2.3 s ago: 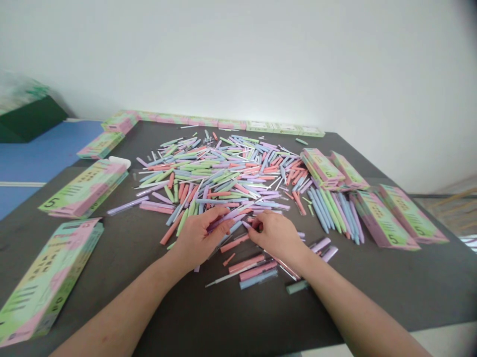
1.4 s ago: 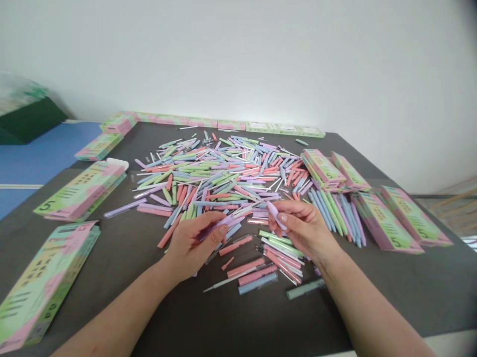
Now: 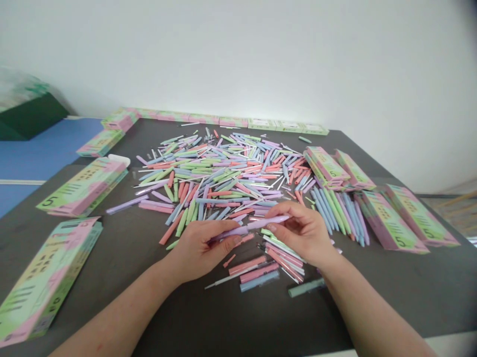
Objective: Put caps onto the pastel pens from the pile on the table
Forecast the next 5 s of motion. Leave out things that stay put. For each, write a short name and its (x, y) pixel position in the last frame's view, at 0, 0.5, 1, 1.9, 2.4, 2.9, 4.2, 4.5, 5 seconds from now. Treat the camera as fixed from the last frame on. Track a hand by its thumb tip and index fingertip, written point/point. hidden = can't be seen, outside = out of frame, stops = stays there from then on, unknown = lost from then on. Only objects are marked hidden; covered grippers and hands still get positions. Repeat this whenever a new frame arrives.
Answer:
purple pen barrel: (230, 233) (231, 233) (233, 236) (240, 237) (240, 239) (236, 234) stops
purple pen cap: (268, 221) (267, 224) (260, 231) (255, 232) (251, 235) (255, 229) stops
left hand: (236, 238)/(241, 230) (238, 240)/(242, 229) (239, 243)/(245, 233) (238, 243)/(249, 230) (240, 243)/(241, 239) (239, 240)/(237, 230) (240, 241)/(235, 236) stops
right hand: (268, 226)/(268, 219) (263, 230)/(262, 225) (259, 228)/(264, 243) (254, 228)/(260, 243) (247, 234)/(255, 251) (259, 232)/(254, 226) (256, 231)/(257, 239) (257, 233)/(255, 232) (257, 236)/(254, 226)

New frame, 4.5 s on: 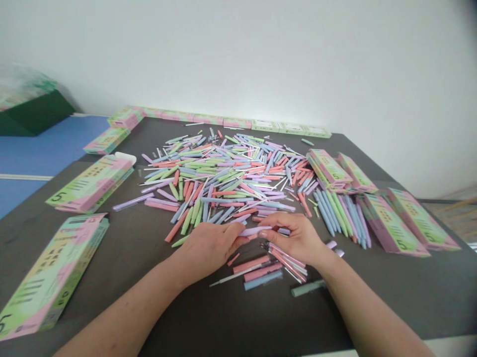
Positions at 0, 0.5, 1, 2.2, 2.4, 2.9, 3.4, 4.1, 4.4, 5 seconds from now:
purple pen barrel: (242, 233) (242, 232) (243, 236) hidden hidden hidden hidden hidden (218, 223) (218, 224)
purple pen cap: (260, 229) (260, 229) (258, 232) (286, 217) (291, 212) (300, 207) (288, 225) (282, 221) (269, 217) hidden
white pen refill: hidden hidden hidden (250, 225) (250, 226) (251, 226) (250, 225) (247, 220) (240, 209) (240, 209)
left hand: (244, 239)/(239, 233) (244, 239)/(239, 233) (245, 240)/(239, 236) (240, 232)/(242, 230) (240, 232)/(241, 231) (241, 232)/(242, 233) (241, 231)/(242, 231) (240, 226)/(242, 228) (233, 218)/(236, 217) (234, 218)/(236, 218)
right hand: (262, 233)/(259, 232) (262, 236)/(259, 226) (262, 228)/(268, 245) (277, 219)/(279, 216) (283, 216)/(285, 211) (299, 201)/(298, 208) (276, 221)/(274, 216) (274, 213)/(268, 206) (265, 220)/(263, 218) (293, 205)/(286, 204)

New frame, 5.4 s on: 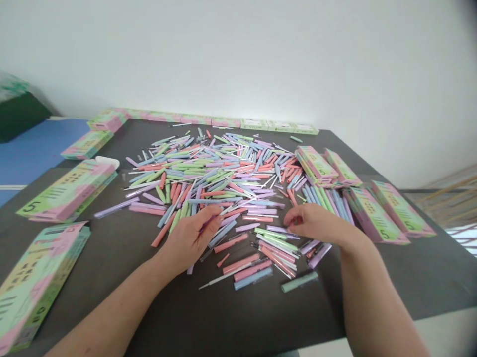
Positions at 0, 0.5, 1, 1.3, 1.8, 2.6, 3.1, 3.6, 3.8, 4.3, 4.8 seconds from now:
purple pen barrel: (205, 226) (204, 225) (203, 223) (203, 223) (203, 224) (203, 224) (205, 228) hidden hidden hidden (230, 232)
purple pen cap: hidden hidden hidden hidden hidden (248, 199) (256, 197) (268, 206) (270, 205) (262, 214) (250, 224)
white pen refill: (227, 210) (226, 209) (224, 207) (224, 207) (224, 207) (224, 208) (228, 211) (234, 219) (235, 221) (239, 223) hidden
left hand: (220, 219)/(223, 218) (219, 218)/(223, 218) (217, 217)/(221, 214) (216, 216)/(221, 214) (217, 217)/(221, 215) (217, 217)/(222, 215) (221, 220)/(225, 219) (227, 227)/(231, 230) (227, 228)/(230, 230) (229, 231)/(231, 233) (233, 237)/(232, 231)
right hand: (292, 227)/(287, 229) (284, 208)/(278, 210) (266, 198)/(264, 199) (271, 202)/(271, 204) (272, 197)/(270, 196) (244, 202)/(243, 202) (261, 200)/(252, 197) (265, 211)/(259, 205) (268, 210)/(263, 204) (262, 221)/(254, 215) (247, 231)/(241, 224)

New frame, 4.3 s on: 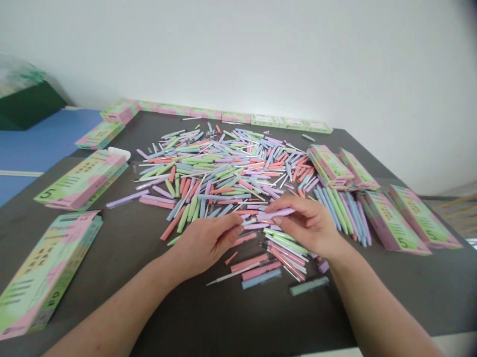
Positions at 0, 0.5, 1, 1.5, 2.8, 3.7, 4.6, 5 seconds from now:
purple pen barrel: hidden (240, 230) (241, 232) (243, 235) (241, 232) (238, 225) (231, 226) (231, 225)
purple pen cap: (276, 213) (261, 223) (259, 227) (256, 232) (255, 228) (252, 221) stops
left hand: (239, 229)/(240, 231) (243, 236)/(242, 229) (245, 238)/(244, 230) (244, 240)/(241, 235) (241, 238)/(239, 231) (237, 231)/(236, 228) (231, 230)/(242, 227) (236, 226)/(241, 224)
right hand: (275, 220)/(267, 214) (258, 231)/(252, 222) (254, 234)/(248, 227) (248, 230)/(253, 245) (250, 229)/(253, 238) (255, 229)/(250, 223) (260, 211)/(266, 230) (259, 212)/(266, 233)

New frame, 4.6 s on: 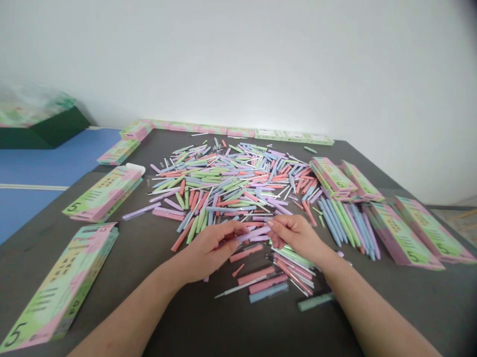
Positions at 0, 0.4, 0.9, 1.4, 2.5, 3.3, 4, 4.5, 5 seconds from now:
purple pen barrel: (238, 238) (239, 237) (238, 234) (239, 237) (236, 236) (233, 233) (233, 231) (236, 234) (239, 250)
purple pen cap: (262, 231) (262, 231) (262, 227) (262, 232) (285, 215) (306, 203) (301, 225) (312, 223) (311, 230)
white pen refill: hidden hidden hidden hidden (262, 226) (262, 222) (263, 220) (275, 214) (287, 234)
left hand: (239, 242)/(249, 238) (244, 238)/(249, 236) (246, 237)/(251, 231) (246, 241)/(251, 235) (238, 237)/(251, 231) (235, 234)/(245, 224) (234, 232)/(243, 221) (239, 234)/(248, 223) (239, 259)/(242, 249)
right hand: (267, 223)/(273, 242) (266, 224)/(273, 245) (272, 224)/(265, 222) (267, 227)/(270, 243) (288, 207)/(286, 213) (313, 191)/(312, 201) (292, 202)/(285, 210) (296, 207)/(297, 208) (296, 208)/(297, 215)

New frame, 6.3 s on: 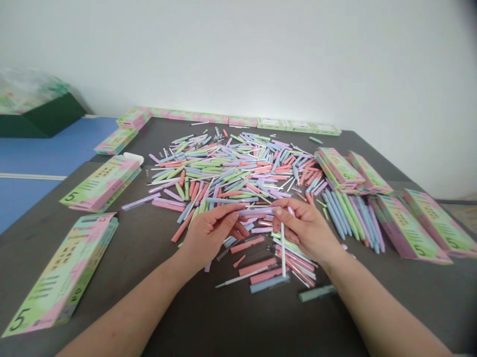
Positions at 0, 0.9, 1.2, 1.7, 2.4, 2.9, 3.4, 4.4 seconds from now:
purple pen barrel: (256, 211) (268, 218) (271, 216) (277, 212) (271, 217) (265, 231) (257, 229) (261, 227)
purple pen cap: (291, 213) (296, 219) (301, 218) (310, 203) (306, 208) (297, 238) (277, 241) (285, 234)
white pen refill: (283, 247) (282, 245) (283, 246) (300, 236) (293, 245) (285, 266) (280, 272) (284, 271)
left hand: (243, 215)/(248, 209) (244, 226)/(253, 218) (250, 238)/(258, 220) (258, 242)/(261, 229) (261, 236)/(254, 252) (265, 249)/(271, 230) (267, 245)/(272, 244) (251, 230)/(260, 226)
right hand: (275, 210)/(270, 209) (275, 217)/(274, 210) (277, 216)/(274, 208) (295, 196)/(288, 197) (290, 203)/(282, 204) (270, 238)/(264, 225) (259, 243)/(249, 234) (262, 232)/(255, 220)

